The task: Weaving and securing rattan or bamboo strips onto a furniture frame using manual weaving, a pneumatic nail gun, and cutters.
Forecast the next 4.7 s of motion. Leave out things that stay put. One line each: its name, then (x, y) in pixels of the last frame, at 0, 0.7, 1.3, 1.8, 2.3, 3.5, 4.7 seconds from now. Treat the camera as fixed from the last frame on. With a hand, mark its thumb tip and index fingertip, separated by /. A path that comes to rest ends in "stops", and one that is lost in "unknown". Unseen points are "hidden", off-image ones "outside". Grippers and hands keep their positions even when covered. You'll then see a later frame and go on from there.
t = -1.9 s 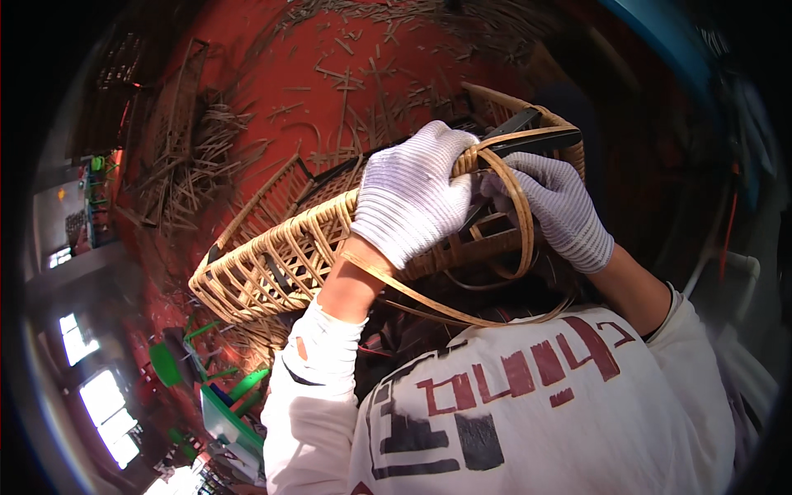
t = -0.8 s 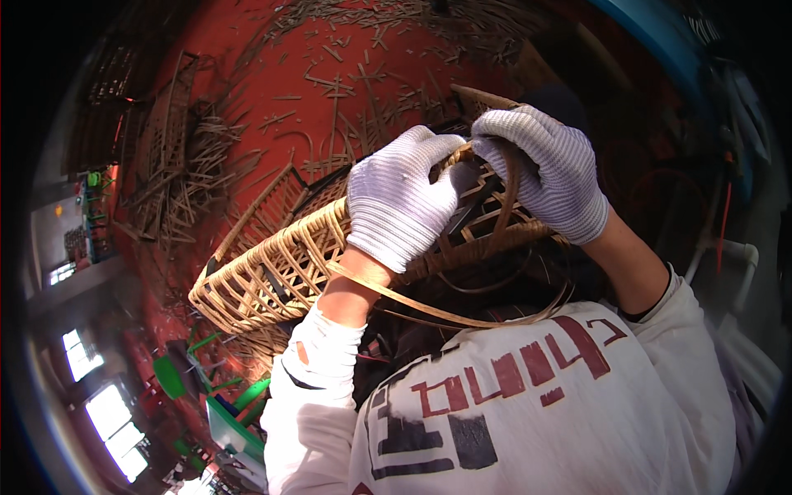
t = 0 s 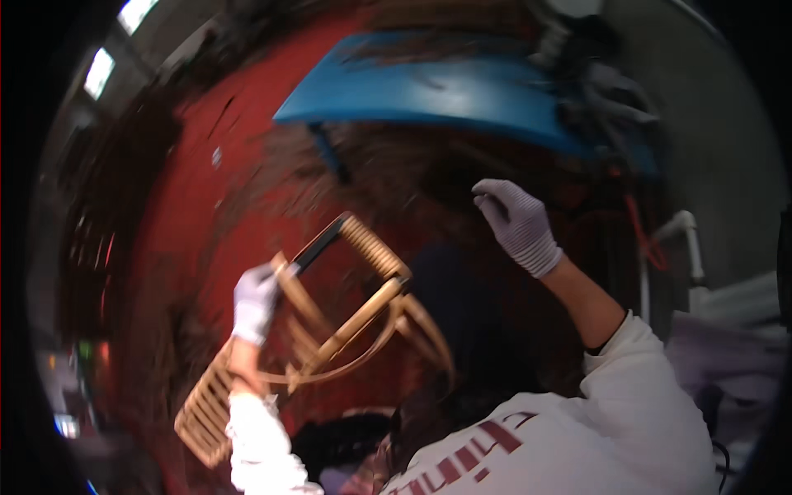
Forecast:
woven rattan furniture frame: (303, 334) (291, 347) (299, 345) (268, 358) (257, 350) stops
gray pneumatic nail gun: (577, 121) (581, 116) (470, 142) (285, 269) (277, 287) (259, 304) (297, 251)
looped rattan strip: (303, 303) (310, 305) (337, 270) (335, 235) (335, 242) (338, 240) (349, 242)
left hand: (289, 265)/(289, 282) (291, 267)/(294, 269) (298, 254)/(291, 251) (299, 242)/(295, 243) (295, 233)/(287, 238) (293, 229)/(295, 227) (296, 229)/(292, 231)
right hand: (483, 198)/(485, 187) (603, 132)/(610, 110) (515, 172)/(512, 171) (363, 262)/(376, 252) (354, 276)/(365, 267) (323, 280)/(348, 277) (352, 225)/(376, 225)

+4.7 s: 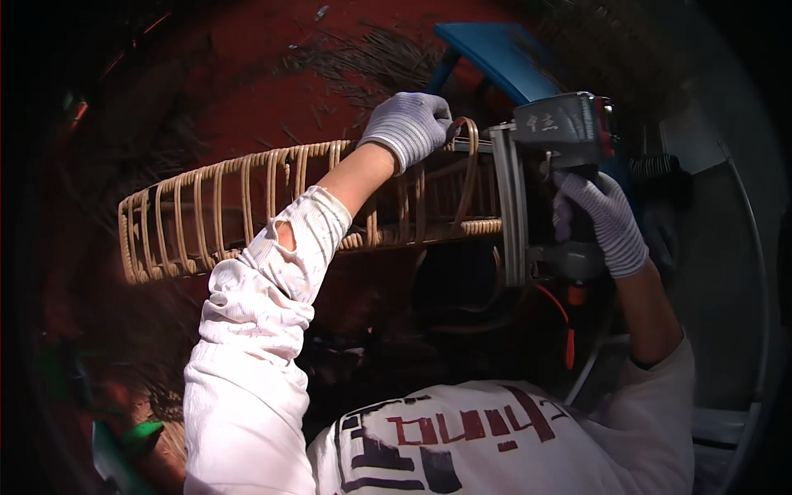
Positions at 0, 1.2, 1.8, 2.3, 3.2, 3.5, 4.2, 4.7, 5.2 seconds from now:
woven rattan furniture frame: (303, 183) (344, 204) (348, 216) (326, 206) (326, 206) (305, 216) (310, 217) stops
gray pneumatic nail gun: (559, 161) (616, 189) stops
pink-handled cutters: hidden (651, 244) (647, 223) (603, 237) (655, 254) (571, 208) (508, 153) stops
looped rattan strip: (471, 167) (373, 183) (414, 189) (471, 178) (471, 178) (471, 178) (468, 184) (463, 184) (459, 184)
left hand: (455, 122)/(439, 119) (404, 124)/(386, 131) (430, 138)/(429, 131) (550, 274)/(544, 209) (527, 289)/(528, 262) (425, 147)/(427, 127) (434, 149)/(433, 142) unknown
right hand: (560, 174)/(552, 184) (639, 217)/(638, 223) (646, 235)/(644, 233) (606, 265)/(575, 253) (653, 279)/(614, 230) (536, 214)/(552, 181) (489, 164)/(494, 134) (479, 159)/(486, 125) (479, 160)/(487, 130)

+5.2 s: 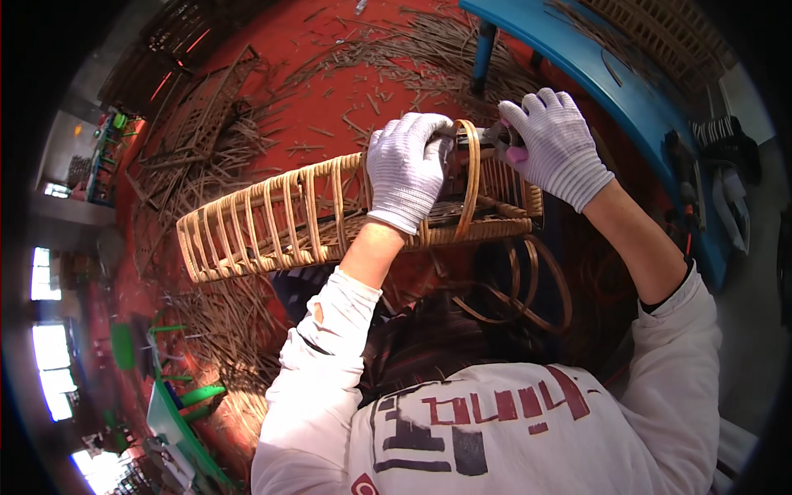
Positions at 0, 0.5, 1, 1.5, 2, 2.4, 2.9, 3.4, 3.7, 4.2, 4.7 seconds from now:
woven rattan furniture frame: (350, 208) (344, 208) (332, 208) (332, 205) (333, 203) (332, 212) (378, 215) (393, 220) (374, 225) (329, 211) (334, 211)
pink-handled cutters: (501, 139) (496, 145) (492, 143) (485, 145) (483, 142) (547, 131) (694, 213) (714, 254) stops
looped rattan strip: (473, 173) (471, 167) (474, 169) (477, 168) (473, 166) (474, 173) (436, 190) (469, 205) (453, 215) (470, 200) (464, 220)
left hand: (437, 137)/(443, 126) (437, 122)/(451, 114) (448, 125)/(449, 117) (453, 120)/(451, 114) (448, 119)/(447, 113) (434, 110)/(441, 115) (422, 148)/(442, 137) (443, 172)/(470, 149) (413, 184)/(451, 174) (423, 156)/(426, 132) (441, 145)/(439, 131)
right hand: (509, 143)/(511, 109) (510, 140)/(502, 101) (498, 146)/(492, 105) (495, 156)/(486, 102) (505, 143)/(485, 101) (545, 137)/(549, 100) (685, 206)/(700, 211) (724, 204)/(740, 211) (675, 152)/(676, 142) (472, 182)/(461, 148) (461, 189)/(450, 169)

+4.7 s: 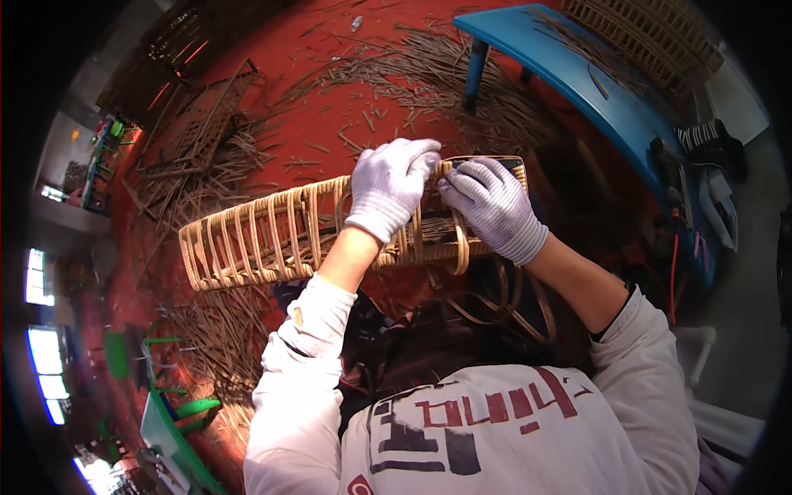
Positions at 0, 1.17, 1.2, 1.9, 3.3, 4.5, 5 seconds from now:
woven rattan furniture frame: (334, 225) (379, 223) (379, 222) (382, 229) (382, 232) (363, 213) (368, 217)
looped rattan strip: (459, 233) (456, 217) (456, 217) (462, 224) (480, 226) stops
long doubled rattan strip: (542, 307) (533, 258) (533, 257) (518, 309) (493, 154) (471, 143) (482, 175)
left hand: (437, 162)/(435, 150) (450, 152)/(439, 144) (451, 152)/(439, 144) (455, 155)/(445, 146) (449, 156)/(443, 150) (459, 177)/(465, 153) (464, 175)/(475, 155)
right hand: (456, 204)/(446, 185) (522, 285)/(517, 270) (521, 285)/(516, 269) (503, 277)/(501, 263) (490, 119)/(487, 127) (460, 133)/(464, 137) (489, 117)/(495, 114)

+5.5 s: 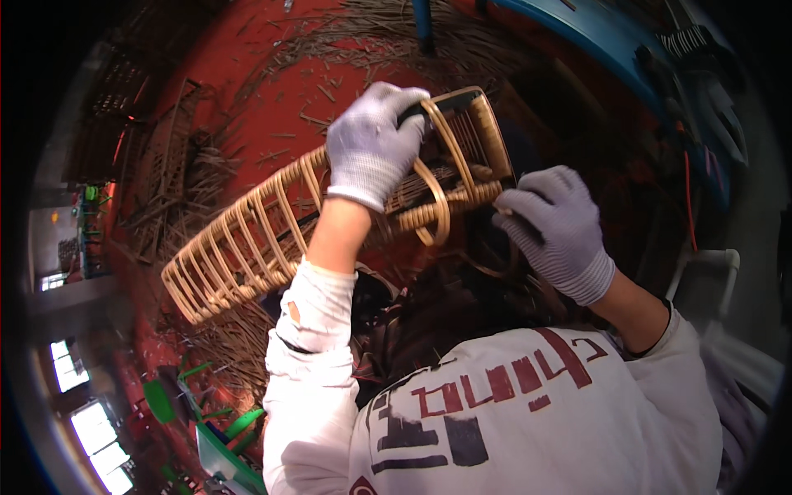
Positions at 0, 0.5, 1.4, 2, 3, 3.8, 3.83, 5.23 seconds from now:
woven rattan furniture frame: (316, 217) (332, 157) (334, 158) (338, 160) (333, 154) (326, 150) stops
long doubled rattan strip: (452, 146) (422, 85) (412, 90) (415, 91) (396, 86) (391, 85) (392, 85) (410, 76)
left hand: (421, 116)/(425, 97) (396, 60)/(389, 44) (393, 55)/(390, 40) (387, 55)/(384, 41) (386, 56)/(380, 43) (379, 57)/(376, 44) (380, 57)/(377, 45) (388, 74)/(402, 47)
right hand: (507, 217)/(509, 201) (444, 193)/(453, 154) (437, 182)/(444, 158) (426, 189)/(429, 159) (405, 204)/(398, 176) (404, 231)/(404, 198) (410, 233)/(409, 201) (419, 102)/(424, 66)

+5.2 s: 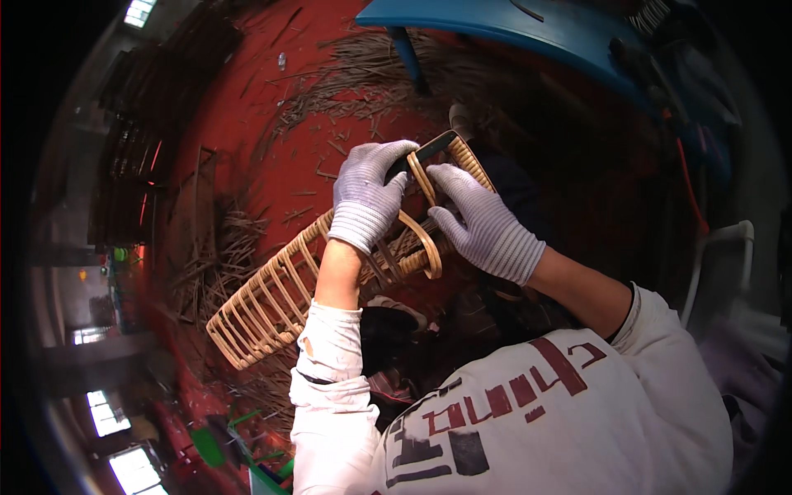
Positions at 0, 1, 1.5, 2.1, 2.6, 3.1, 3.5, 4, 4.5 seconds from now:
long doubled rattan strip: (422, 179) (424, 173) (444, 194) (451, 174) (465, 243) (482, 256) (478, 243) (492, 248) (479, 254)
left hand: (402, 175)/(409, 146) (410, 169)/(423, 136) (418, 157)/(420, 140) (414, 155)/(417, 137) (412, 153)/(416, 136) (413, 154)/(419, 138) (404, 163)/(411, 144) (396, 167)/(408, 150) (417, 167)/(416, 157)
right hand: (435, 209)/(433, 169) (424, 187)/(425, 184) (456, 207)/(470, 214) (481, 171)/(456, 185) (451, 200)/(431, 192) (452, 213)/(440, 201) (451, 210)/(439, 203) (454, 216)/(447, 209) (449, 222)/(445, 213)

